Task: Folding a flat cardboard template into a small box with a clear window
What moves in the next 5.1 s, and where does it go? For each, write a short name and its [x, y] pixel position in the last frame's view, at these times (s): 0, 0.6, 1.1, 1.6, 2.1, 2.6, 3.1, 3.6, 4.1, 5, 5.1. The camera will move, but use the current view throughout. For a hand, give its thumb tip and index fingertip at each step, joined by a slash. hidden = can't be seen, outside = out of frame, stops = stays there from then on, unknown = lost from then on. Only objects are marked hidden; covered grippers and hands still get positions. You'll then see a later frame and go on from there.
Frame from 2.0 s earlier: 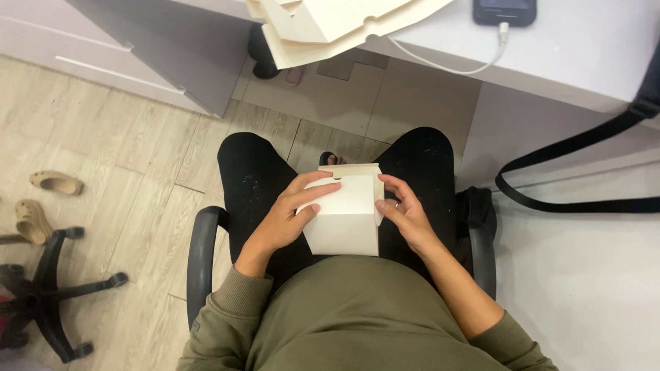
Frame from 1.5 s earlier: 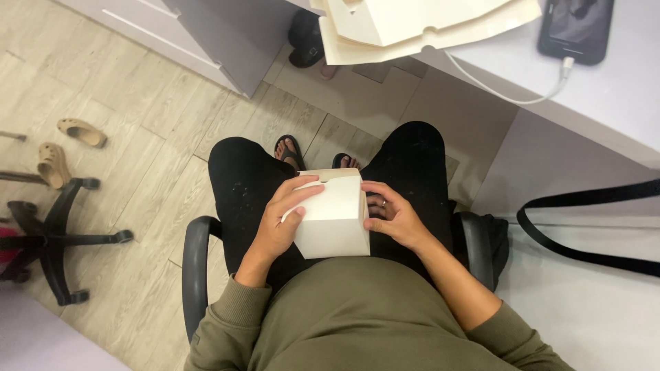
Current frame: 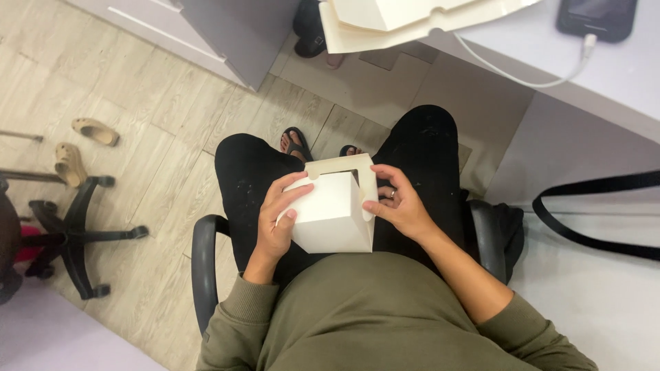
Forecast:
small white cardboard box: [334, 206] [377, 211] [373, 208] [350, 207] [314, 207] [314, 185] [342, 179] [390, 194] [397, 218] [358, 212] [349, 211]
left hand: [292, 210]/[312, 185] [344, 205]/[371, 187] [340, 203]/[366, 185] [312, 202]/[337, 182] [262, 209]/[291, 182] [258, 207]/[246, 181] [327, 218]/[311, 176] [371, 229]/[363, 173] [384, 222]/[378, 162] [343, 222]/[329, 174] [332, 223]/[316, 178]
right hand: [365, 206]/[374, 168] [407, 223]/[431, 190] [400, 225]/[421, 185] [382, 237]/[383, 180] [349, 244]/[343, 173] [349, 196]/[340, 152] [389, 179]/[364, 157] [427, 207]/[414, 168] [440, 236]/[433, 179] [400, 209]/[379, 162] [388, 205]/[366, 161]

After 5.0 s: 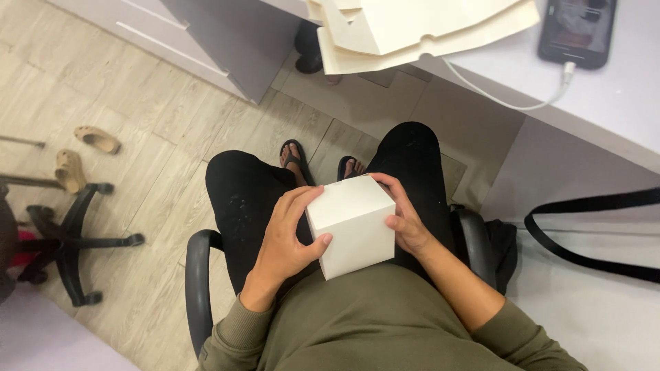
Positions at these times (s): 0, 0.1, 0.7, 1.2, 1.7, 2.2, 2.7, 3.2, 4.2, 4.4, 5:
small white cardboard box: [351, 225] [342, 224] [319, 225] [339, 225] [372, 233] [405, 244] [384, 238] [353, 226] [343, 228] [355, 230] [397, 242]
left hand: [335, 235]/[322, 187] [324, 235]/[309, 191] [300, 238]/[279, 199] [325, 241]/[309, 192] [361, 245]/[355, 195] [394, 253]/[386, 186] [372, 251]/[366, 195] [339, 242]/[321, 195] [328, 242]/[310, 199] [340, 242]/[326, 198] [384, 249]/[384, 201]
right hand: [391, 223]/[373, 176] [380, 219]/[360, 175] [350, 210]/[326, 173] [381, 211]/[354, 173] [421, 231]/[397, 184] [456, 255]/[438, 205] [434, 240]/[410, 189] [395, 215]/[366, 173] [383, 211]/[357, 175] [397, 218]/[370, 178] [446, 245]/[424, 197]

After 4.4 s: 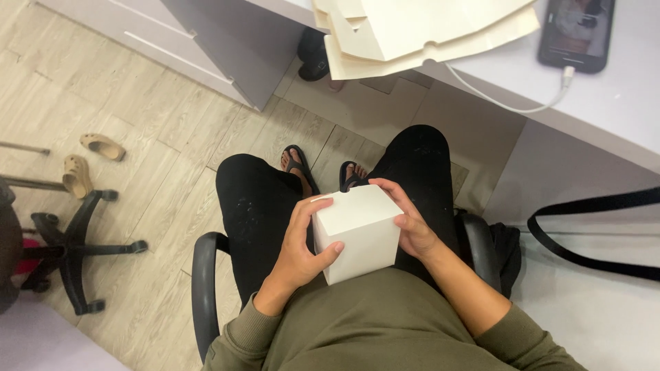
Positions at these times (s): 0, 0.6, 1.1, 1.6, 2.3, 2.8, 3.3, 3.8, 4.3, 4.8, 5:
small white cardboard box: [358, 232] [399, 243] [391, 238] [347, 225] [309, 232] [333, 228] [369, 232] [388, 236] [365, 229] [331, 229] [322, 229]
left hand: [344, 243]/[330, 200] [387, 250]/[386, 203] [379, 244]/[377, 198] [337, 238]/[324, 192] [297, 250]/[279, 211] [319, 240]/[307, 206] [361, 242]/[354, 203] [381, 243]/[378, 204] [357, 235]/[346, 199] [321, 235]/[302, 206] [312, 237]/[291, 211]
right hand: [399, 220]/[372, 181] [448, 246]/[425, 200] [439, 235]/[413, 192] [390, 218]/[367, 179] [344, 225]/[326, 183] [367, 222]/[353, 184] [407, 237]/[398, 196] [426, 244]/[420, 205] [403, 227]/[392, 191] [361, 212]/[345, 182] [347, 211]/[331, 183]

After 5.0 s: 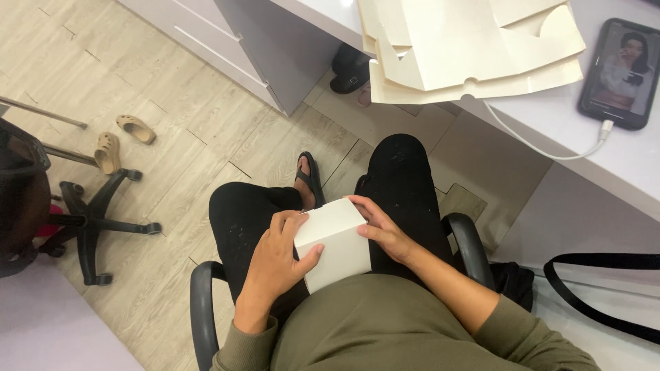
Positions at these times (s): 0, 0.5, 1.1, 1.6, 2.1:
small white cardboard box: [333, 242] [339, 242] [361, 250] [334, 172] [297, 152]
left hand: [323, 248]/[307, 220] [330, 246]/[314, 218] [345, 261]/[345, 218] [320, 210]/[281, 143] [296, 209]/[231, 162]
right hand: [361, 228]/[349, 198] [367, 229]/[357, 198] [414, 258]/[398, 216] [410, 271]/[398, 237] [392, 255]/[378, 228]

